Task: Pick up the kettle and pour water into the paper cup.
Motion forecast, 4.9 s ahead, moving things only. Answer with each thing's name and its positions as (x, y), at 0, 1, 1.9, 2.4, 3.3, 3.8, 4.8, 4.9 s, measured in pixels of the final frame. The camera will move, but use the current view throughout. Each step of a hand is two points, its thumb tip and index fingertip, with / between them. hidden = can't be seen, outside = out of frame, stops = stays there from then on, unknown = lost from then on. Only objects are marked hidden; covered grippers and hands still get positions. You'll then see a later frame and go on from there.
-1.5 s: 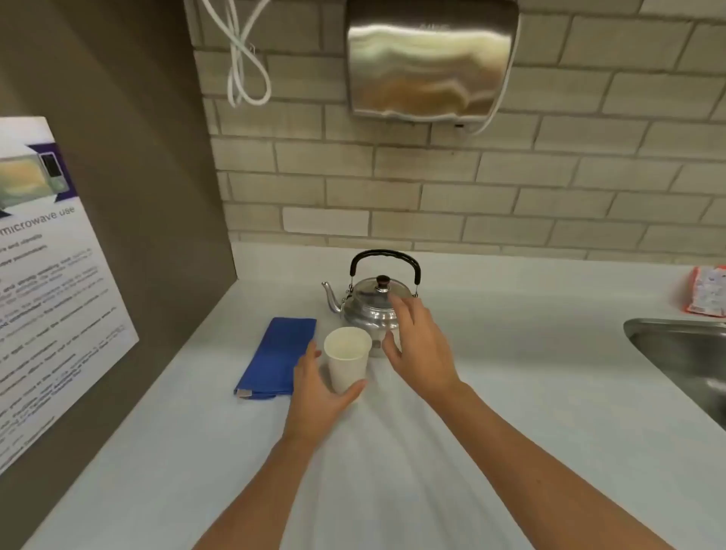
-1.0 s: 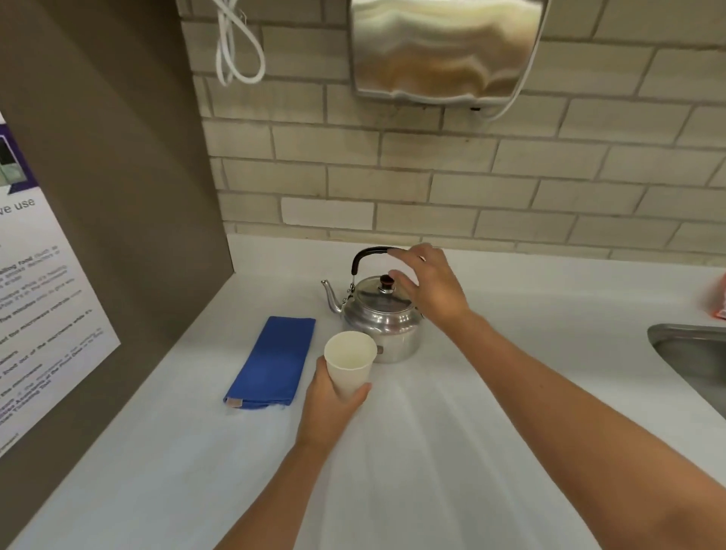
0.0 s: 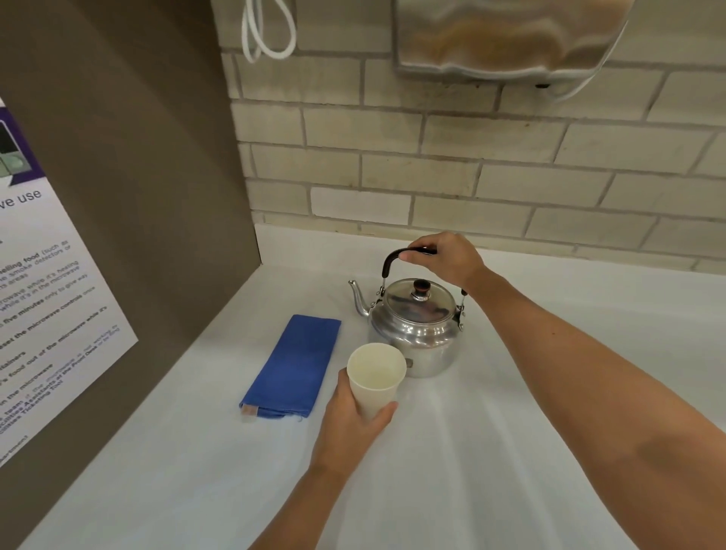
silver kettle with black handle: (416, 324) (496, 346) (524, 365) (522, 360) (526, 359) (534, 362) stops
right hand: (399, 254)/(403, 254) (424, 259)/(434, 254) (413, 288)/(431, 276) (410, 281)/(428, 271) (410, 277)/(428, 268) (416, 278)/(434, 270) stops

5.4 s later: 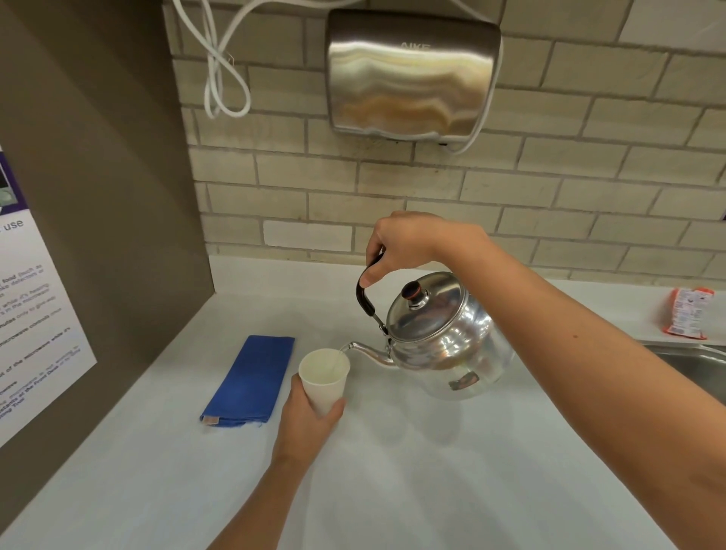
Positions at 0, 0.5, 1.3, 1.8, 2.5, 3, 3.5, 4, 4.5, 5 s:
right hand: (356, 281)/(373, 274) (355, 279)/(374, 272) (349, 278)/(366, 271) (347, 276)/(365, 269) (346, 278)/(362, 270) (347, 278)/(365, 270) (345, 278)/(363, 269) (344, 278)/(363, 270) stops

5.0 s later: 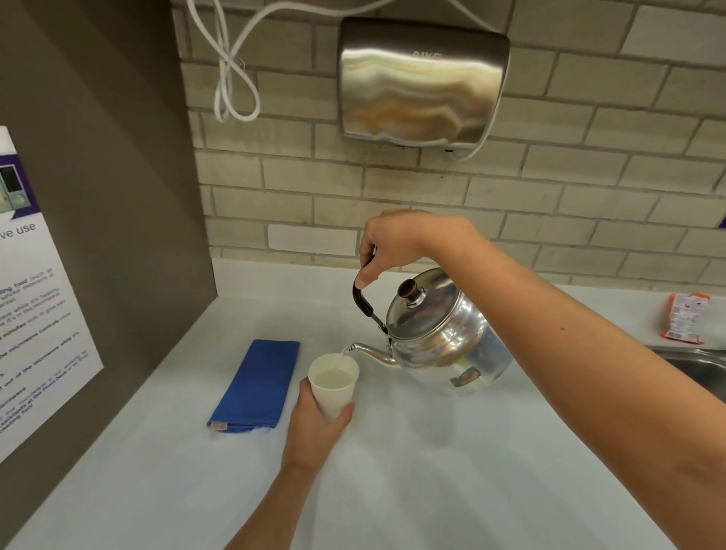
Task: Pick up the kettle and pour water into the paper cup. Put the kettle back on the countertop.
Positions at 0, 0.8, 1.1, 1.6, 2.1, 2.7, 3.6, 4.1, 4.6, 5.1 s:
silver kettle with black handle: (446, 330) (447, 329) (446, 329) (448, 328) (450, 329) (450, 329) (448, 327) (444, 339) (433, 340) (384, 328)
right hand: (351, 284)/(369, 276) (353, 286)/(372, 278) (352, 284)/(372, 278) (354, 283)/(371, 276) (355, 284)/(371, 278) (354, 287)/(371, 279) (352, 285)/(370, 278) (356, 288)/(371, 280) (394, 264)/(398, 265) (367, 260)/(373, 265)

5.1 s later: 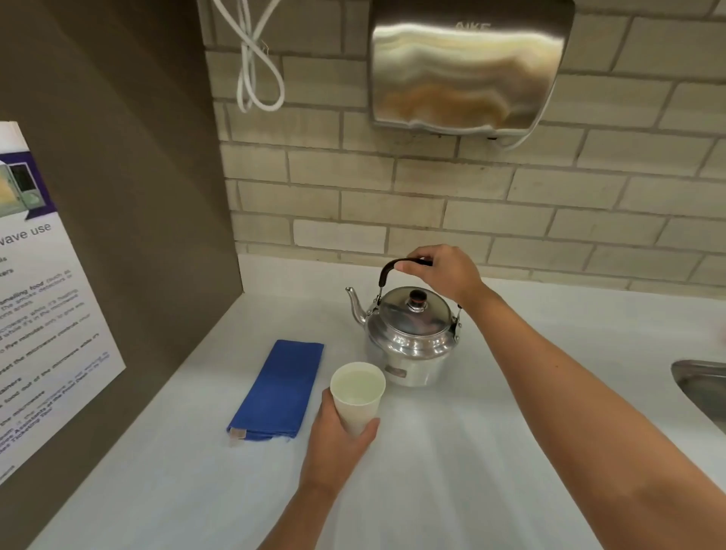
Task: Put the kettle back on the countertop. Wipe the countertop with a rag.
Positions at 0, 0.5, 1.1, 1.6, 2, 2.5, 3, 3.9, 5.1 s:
silver kettle with black handle: (413, 335) (394, 344) stops
folded blue rag: (278, 389) (278, 389) (278, 389) (278, 389) (278, 389) (282, 384) (244, 418) (257, 542) (277, 547)
left hand: (380, 418)/(344, 382) (380, 419)/(345, 384) (380, 418)/(345, 381) (358, 450)/(338, 399) (300, 414)/(303, 385) (315, 383)/(302, 354) (270, 409)/(279, 378) (285, 524)/(290, 465) (310, 520)/(296, 467)
right hand: (396, 262)/(403, 267) (378, 275)/(387, 282) (377, 277)/(386, 281) (419, 316)/(431, 289) (393, 446)/(417, 415) (387, 459)/(413, 426) (387, 460)/(412, 428) (387, 464)/(411, 428) (403, 486)/(411, 443)

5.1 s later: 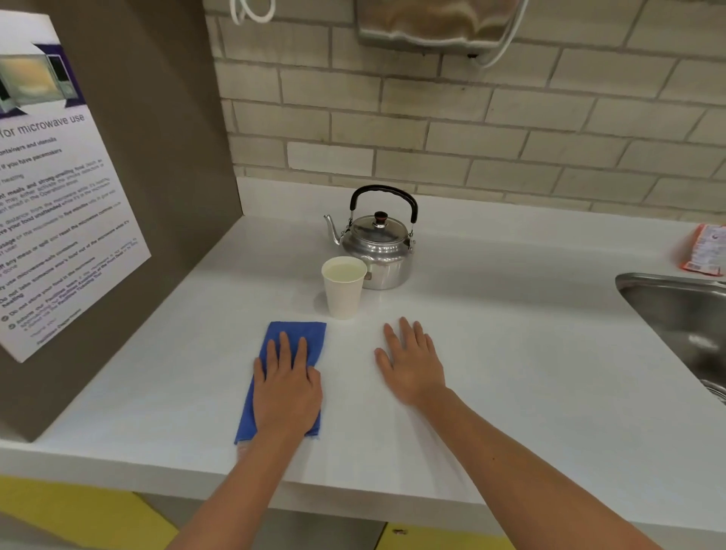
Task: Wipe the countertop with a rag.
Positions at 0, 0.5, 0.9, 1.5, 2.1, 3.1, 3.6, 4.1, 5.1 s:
folded blue rag: (284, 380) (376, 392) (380, 391) (412, 352) (428, 333) (420, 346) (396, 370) (383, 375) (288, 379)
left hand: (307, 362)/(296, 330) (398, 365)/(383, 334) (297, 337)/(290, 317) (301, 341)/(293, 317) (300, 342)/(293, 316) (301, 343)/(292, 318) (289, 346)/(290, 321) (270, 354)/(277, 328) (245, 328)/(247, 308)
right hand: (380, 347)/(388, 321) (418, 333)/(415, 314) (338, 366)/(362, 335) (374, 337)/(372, 312) (399, 326)/(387, 303) (388, 339)/(376, 313) (358, 354)/(360, 324) (347, 352)/(360, 325) (277, 352)/(283, 328)

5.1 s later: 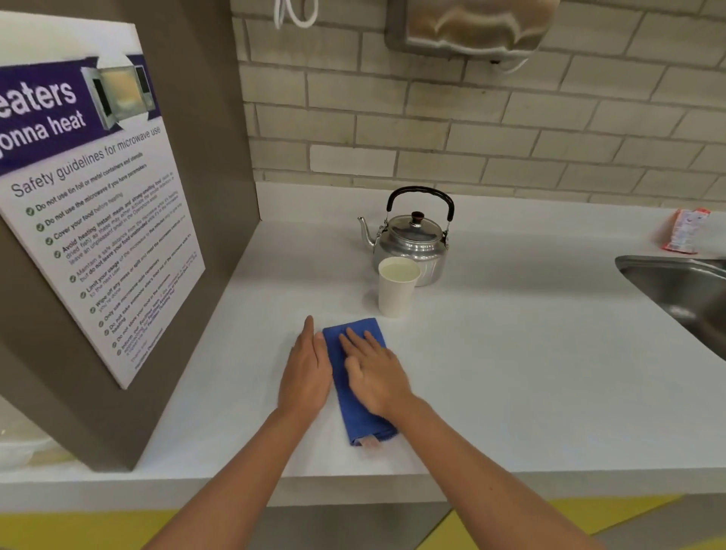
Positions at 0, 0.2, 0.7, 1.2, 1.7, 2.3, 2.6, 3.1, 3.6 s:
folded blue rag: (363, 380) (372, 381) (332, 346) (305, 353) (284, 347) (283, 324) (316, 294) (321, 289) (322, 288)
left hand: (320, 333)/(311, 314) (348, 334)/(335, 320) (347, 321)/(323, 301) (324, 323)/(306, 302) (298, 319)/(281, 299) (299, 297)/(289, 279) (334, 274)/(324, 257) (338, 270)/(330, 253) (341, 271)/(330, 256)
right hand: (350, 355)/(345, 330) (427, 338)/(431, 317) (432, 332)/(432, 307) (428, 332)/(431, 307) (429, 330)/(430, 306) (429, 317)/(425, 299) (430, 315)/(424, 297) (429, 310)/(423, 293) (429, 307)/(423, 292)

